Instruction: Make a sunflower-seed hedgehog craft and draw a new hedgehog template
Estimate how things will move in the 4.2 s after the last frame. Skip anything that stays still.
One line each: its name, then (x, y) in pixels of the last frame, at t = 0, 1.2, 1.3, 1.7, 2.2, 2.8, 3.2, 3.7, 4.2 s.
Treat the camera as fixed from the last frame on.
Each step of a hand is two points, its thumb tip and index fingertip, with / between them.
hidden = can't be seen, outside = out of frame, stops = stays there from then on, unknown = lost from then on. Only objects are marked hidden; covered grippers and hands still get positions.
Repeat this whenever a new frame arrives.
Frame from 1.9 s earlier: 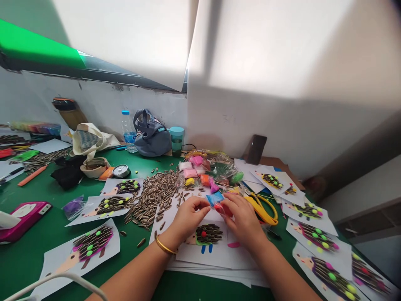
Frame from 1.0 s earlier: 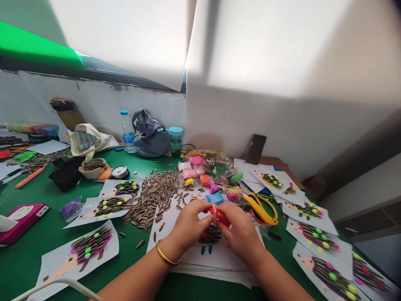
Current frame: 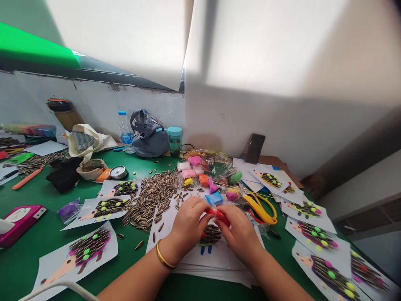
left hand: (212, 213)/(211, 213) (215, 220)/(212, 225) (215, 221)/(212, 225) (214, 219)/(213, 223) (216, 218)/(213, 223) (215, 216)/(213, 218) (211, 209)/(212, 213) (215, 213)/(215, 214) (212, 209)/(213, 210)
right hand: (218, 219)/(215, 213) (216, 221)/(212, 219) (217, 221)/(213, 219) (219, 220)/(215, 221) (221, 220)/(216, 221) (221, 217)/(216, 216) stops

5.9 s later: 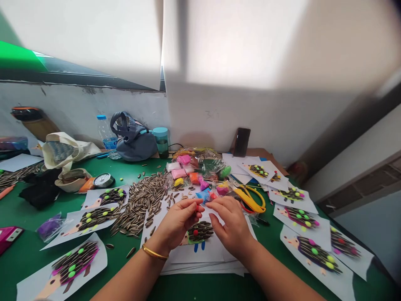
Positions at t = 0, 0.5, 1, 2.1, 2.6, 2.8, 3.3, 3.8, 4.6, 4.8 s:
small red clay ball: (199, 208) (201, 212) (198, 209) (206, 214) (207, 217) (207, 217) (206, 215) (207, 216) (207, 211) (206, 216)
left hand: (200, 205)/(201, 202) (202, 206)/(201, 210) (199, 203)/(196, 209) (207, 212)/(209, 216) (208, 216)/(207, 219) (208, 215)/(207, 224) (206, 210)/(204, 224) (207, 210)/(208, 221) (206, 208)/(207, 218) (207, 211)/(205, 222)
right hand: (214, 215)/(206, 207) (213, 216)/(205, 208) (207, 221)/(198, 207) (210, 216)/(206, 216) (210, 217)/(206, 216) (209, 219)/(205, 215) (211, 217)/(206, 210) (211, 217)/(207, 215) (213, 216)/(204, 207) (210, 219)/(203, 212)

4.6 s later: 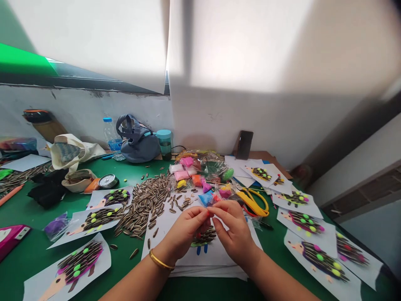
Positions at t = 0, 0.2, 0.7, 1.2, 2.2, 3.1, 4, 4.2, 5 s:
small red clay ball: (210, 214) (210, 218) (211, 219) (209, 214) hidden hidden (214, 229) (214, 228) (211, 225)
left hand: (209, 211)/(210, 220) (210, 213)/(208, 225) (210, 213)/(210, 225) (210, 212)/(214, 211) (183, 195)/(210, 199) (185, 195)/(210, 200) (186, 196)/(195, 201) (189, 197)/(195, 201) (198, 222)/(209, 222)
right hand: (216, 219)/(208, 209) (213, 221)/(206, 214) (213, 219)/(209, 215) (215, 219)/(207, 208) (195, 258)/(193, 211) (208, 224)/(203, 225) (217, 231)/(215, 232) (218, 229)/(215, 229) (214, 225)/(213, 225)

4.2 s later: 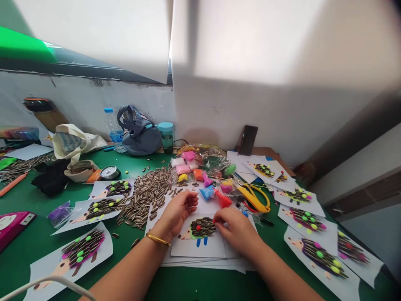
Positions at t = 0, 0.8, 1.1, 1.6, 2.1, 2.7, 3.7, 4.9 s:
red clay in clear plastic bag: (224, 200) (224, 200) (224, 200) (224, 200) (224, 200) (222, 198) (214, 208) (214, 214)
left hand: (190, 191)/(196, 195) (199, 215)/(209, 216) (199, 215)/(210, 216) (198, 216)/(209, 218) (199, 216)/(208, 219) (198, 212)/(206, 213) (206, 207)/(207, 207) (209, 212)/(206, 219)
right hand: (218, 222)/(215, 223) (214, 219)/(213, 218) (214, 219)/(213, 219) (213, 219)/(212, 219) (213, 219)/(211, 218) (219, 200)/(223, 193) (211, 212)/(208, 201) (214, 213)/(210, 214)

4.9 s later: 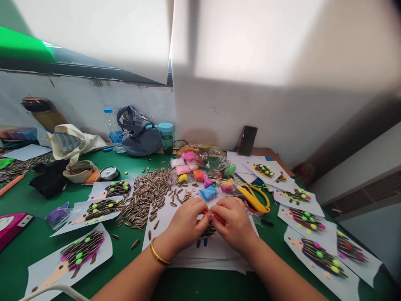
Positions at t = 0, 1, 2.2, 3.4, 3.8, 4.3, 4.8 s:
red clay in clear plastic bag: (214, 215) (220, 215) (216, 208) (214, 200) stops
small red clay ball: hidden (205, 203) (199, 199) (208, 211) (210, 214) stops
left hand: (210, 213)/(207, 219) (206, 205)/(212, 202) (203, 197)/(204, 199) (208, 204)/(208, 217) (212, 209)/(211, 216) (211, 207)/(209, 217) (212, 207)/(210, 220)
right hand: (214, 214)/(210, 215) (213, 213)/(213, 213) (216, 204)/(212, 200) (213, 214)/(208, 205) (213, 214)/(207, 210) (214, 214)/(207, 209) (213, 214)/(209, 212)

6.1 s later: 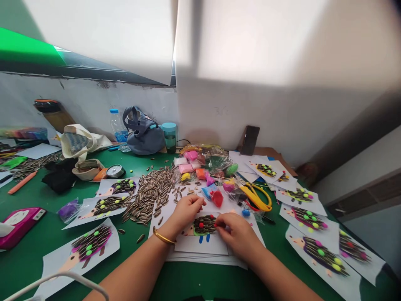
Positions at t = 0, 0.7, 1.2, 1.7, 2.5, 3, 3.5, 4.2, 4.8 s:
yellow clay in clear plastic bag: (185, 176) (185, 176) (185, 176) (185, 176) (185, 176) (189, 174) (192, 172) (203, 187) (204, 195)
left hand: (205, 199)/(206, 206) (204, 198)/(206, 206) (204, 200)/(205, 210) (205, 203)/(205, 212) (205, 202)/(206, 209) (192, 180)/(192, 174) (196, 175)/(194, 174) (205, 197)/(202, 201) (202, 201)/(198, 203)
right hand: (219, 225)/(216, 228) (216, 225)/(217, 229) (214, 226)/(215, 229) (215, 227)/(215, 228) (220, 217)/(220, 224) (220, 218)/(219, 223) (224, 214)/(218, 216) (210, 197)/(214, 204) (210, 199)/(214, 202)

